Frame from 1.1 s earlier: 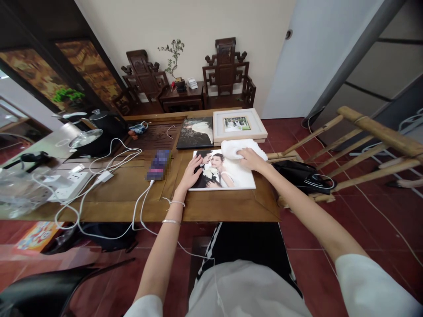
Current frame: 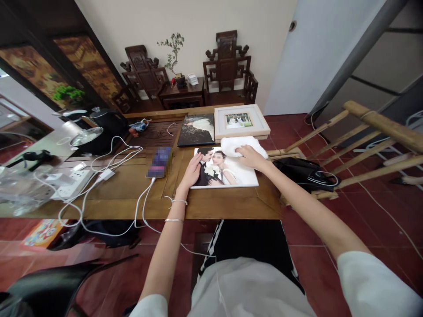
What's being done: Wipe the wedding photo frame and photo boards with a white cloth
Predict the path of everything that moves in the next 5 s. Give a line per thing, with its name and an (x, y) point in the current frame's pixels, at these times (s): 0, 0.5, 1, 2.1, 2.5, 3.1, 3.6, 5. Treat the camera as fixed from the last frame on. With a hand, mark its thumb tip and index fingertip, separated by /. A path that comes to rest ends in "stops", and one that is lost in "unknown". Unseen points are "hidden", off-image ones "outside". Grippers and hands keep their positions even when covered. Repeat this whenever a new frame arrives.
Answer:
fluffy white cloth: (243, 147) (253, 184) (243, 146) (231, 146) (232, 172) (224, 156) (227, 167) (233, 154)
right hand: (242, 158)/(233, 155) (260, 205)/(248, 207) (242, 151)/(233, 150) (226, 153)/(220, 153) (230, 191)/(220, 188) (218, 165)/(213, 165) (225, 182)/(216, 182) (226, 162)/(220, 164)

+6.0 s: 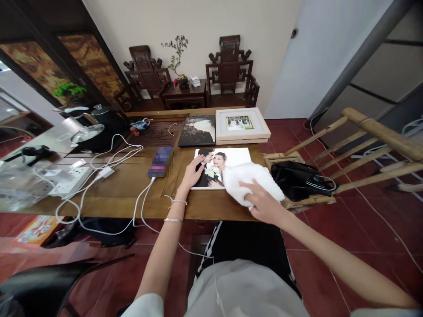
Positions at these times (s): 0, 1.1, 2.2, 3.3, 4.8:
fluffy white cloth: (251, 183) (246, 183) (238, 182) (246, 166) (226, 151)
right hand: (253, 203)/(242, 202) (255, 203)/(242, 204) (245, 201)/(231, 202) (246, 180)/(235, 178) (223, 160)/(216, 159)

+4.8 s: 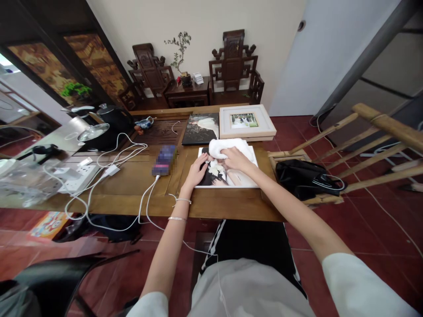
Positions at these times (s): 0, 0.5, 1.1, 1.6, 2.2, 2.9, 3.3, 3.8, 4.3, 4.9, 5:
fluffy white cloth: (230, 150) (257, 167) (247, 148) (254, 169) (242, 161) (243, 180) (234, 164) (230, 155) (240, 170) (223, 176) (229, 180)
left hand: (207, 164)/(210, 156) (207, 164)/(210, 156) (207, 163)/(210, 156) (207, 164)/(211, 156) (207, 164)/(210, 156) (207, 163)/(211, 156) (207, 163)/(210, 156) (207, 163)/(210, 156) (207, 163)/(210, 156) (200, 157)/(205, 150) (204, 159)/(207, 152)
right hand: (227, 159)/(219, 158) (260, 184)/(247, 183) (252, 160)/(240, 158) (259, 186)/(246, 186) (241, 174)/(233, 175) (248, 199)/(233, 200) (233, 178)/(222, 175) (226, 170)/(216, 167) (239, 186)/(227, 183) (230, 193)/(215, 196) (237, 196)/(224, 200)

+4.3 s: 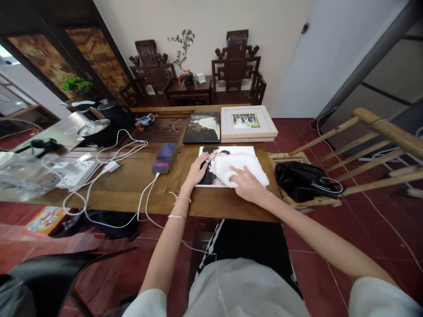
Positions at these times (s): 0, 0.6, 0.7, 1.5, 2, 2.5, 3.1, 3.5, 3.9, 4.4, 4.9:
fluffy white cloth: (241, 170) (223, 176) (229, 180) (220, 148) (256, 157) (254, 174) (253, 160) (256, 177) (247, 149) (251, 177) (240, 154)
left hand: (208, 162)/(211, 155) (201, 156)/(206, 149) (205, 157)/(208, 151) (207, 164)/(212, 158) stops
right hand: (239, 186)/(227, 182) (229, 192)/(215, 195) (237, 196)/(224, 199) (216, 155)/(209, 154) (256, 171)/(245, 168) (261, 193)/(250, 194) (254, 175)/(243, 173) (264, 197)/(251, 199) (248, 161)/(238, 159) (253, 197)/(238, 195) (238, 165)/(231, 165)

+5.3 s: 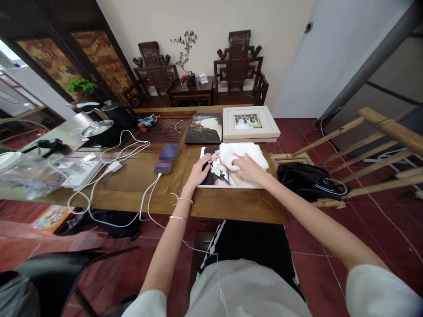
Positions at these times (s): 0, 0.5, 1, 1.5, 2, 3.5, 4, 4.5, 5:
fluffy white cloth: (243, 157) (242, 178) (236, 151) (246, 181) (252, 149) (224, 165) (238, 161) (220, 149) (247, 150)
left hand: (209, 165)/(214, 157) (209, 165)/(214, 157) (209, 165)/(213, 157) (209, 164)/(213, 157) (209, 165)/(213, 158) (203, 157)/(207, 149) (212, 164)/(214, 157) stops
right hand: (239, 169)/(232, 169) (245, 197)/(231, 194) (228, 160)/(224, 160) (252, 201)/(238, 200) (256, 159)/(245, 157) (224, 181)/(213, 183) (245, 173)/(237, 177) (220, 157)/(213, 157) (246, 160)/(237, 159)

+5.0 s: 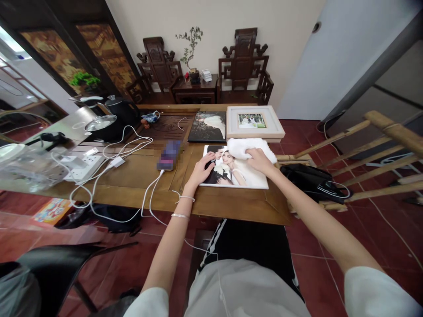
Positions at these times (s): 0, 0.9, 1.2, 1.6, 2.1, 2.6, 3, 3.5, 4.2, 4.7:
fluffy white cloth: (251, 150) (253, 159) (247, 155) (234, 177) (257, 151) (257, 179) (254, 153) (260, 163) (261, 151) (264, 177)
right hand: (250, 160)/(241, 158) (253, 173)/(242, 171) (243, 167)/(234, 165) (245, 193)/(230, 199) (258, 164)/(248, 163) (264, 200)/(250, 202) (257, 164)/(247, 163) (262, 179)/(251, 179) (262, 162)/(253, 161) (266, 196)/(254, 197)

